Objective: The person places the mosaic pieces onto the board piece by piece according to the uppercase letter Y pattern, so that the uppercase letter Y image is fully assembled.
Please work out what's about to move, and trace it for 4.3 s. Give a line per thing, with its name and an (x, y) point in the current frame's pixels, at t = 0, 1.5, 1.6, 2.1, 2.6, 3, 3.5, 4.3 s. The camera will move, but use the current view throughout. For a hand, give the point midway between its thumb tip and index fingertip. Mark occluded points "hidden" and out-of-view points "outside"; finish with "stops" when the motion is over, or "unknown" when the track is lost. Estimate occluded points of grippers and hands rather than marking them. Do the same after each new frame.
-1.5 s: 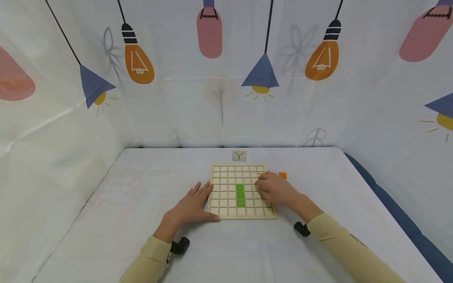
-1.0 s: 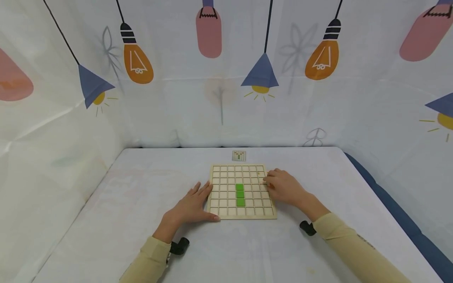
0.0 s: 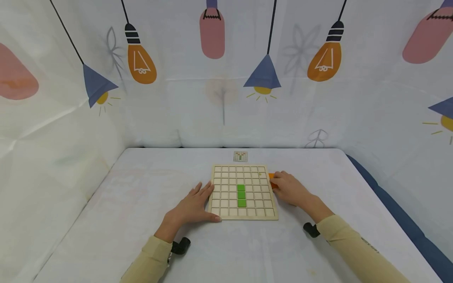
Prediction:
orange square mosaic tile: (274, 186) (275, 186) (275, 186) (268, 185) (260, 183) (253, 183) (244, 181) (232, 177)
right hand: (273, 187) (274, 189) (273, 189) (267, 188) (260, 188) (254, 188) (244, 186) (231, 182)

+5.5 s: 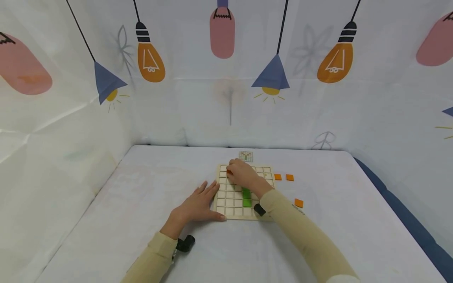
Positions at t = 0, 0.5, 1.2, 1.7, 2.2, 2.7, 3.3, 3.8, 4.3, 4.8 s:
right hand: (228, 176) (229, 177) (229, 177) (231, 176) (235, 178) (244, 179) (252, 179) (261, 177) (270, 176) (276, 178)

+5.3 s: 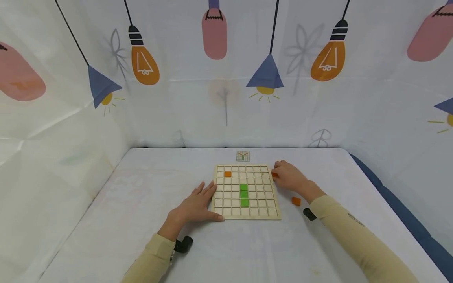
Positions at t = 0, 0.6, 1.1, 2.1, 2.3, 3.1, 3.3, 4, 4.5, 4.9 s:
orange square mosaic tile: (275, 175) (275, 176) (275, 176) (265, 175) (262, 175) (247, 177) (244, 178) (237, 180) stops
right hand: (275, 178) (276, 178) (276, 178) (266, 178) (262, 179) (248, 182) (245, 183) (236, 184) stops

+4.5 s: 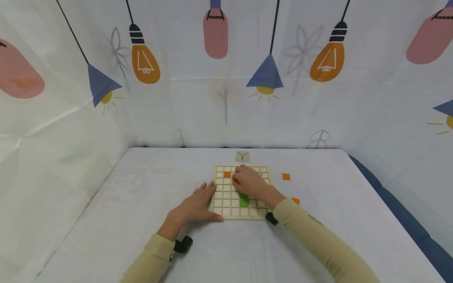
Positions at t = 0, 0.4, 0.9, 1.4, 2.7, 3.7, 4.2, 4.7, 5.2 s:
right hand: (235, 184) (234, 184) (234, 185) (235, 184) (270, 188) (288, 197) (293, 202) (295, 206) (296, 205)

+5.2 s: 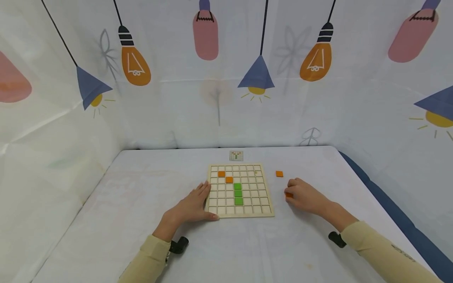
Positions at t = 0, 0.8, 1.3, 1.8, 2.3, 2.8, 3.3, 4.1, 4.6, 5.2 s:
orange square mosaic tile: (289, 195) (286, 192) (279, 191) (275, 189) (269, 185) (261, 183) (255, 182) (247, 180) stops
right hand: (289, 201) (286, 199) (280, 196) (274, 193) (269, 190) (260, 188) (253, 186) (246, 184) stops

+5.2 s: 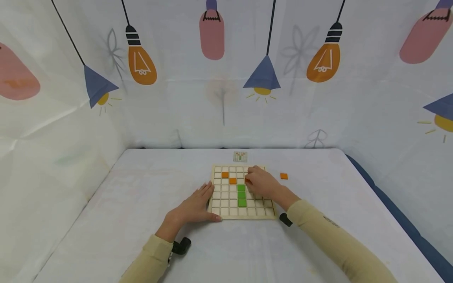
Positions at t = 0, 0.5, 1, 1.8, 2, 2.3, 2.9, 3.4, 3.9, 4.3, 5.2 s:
orange square mosaic tile: (284, 176) (284, 176) (284, 176) (284, 176) (284, 176) (284, 176) (284, 176) (284, 176) (284, 177) (281, 177) (267, 175)
right hand: (248, 185) (252, 187) (261, 185) (278, 178) (281, 178) (283, 178) (285, 179) (285, 179) (285, 181) (282, 181) (267, 177)

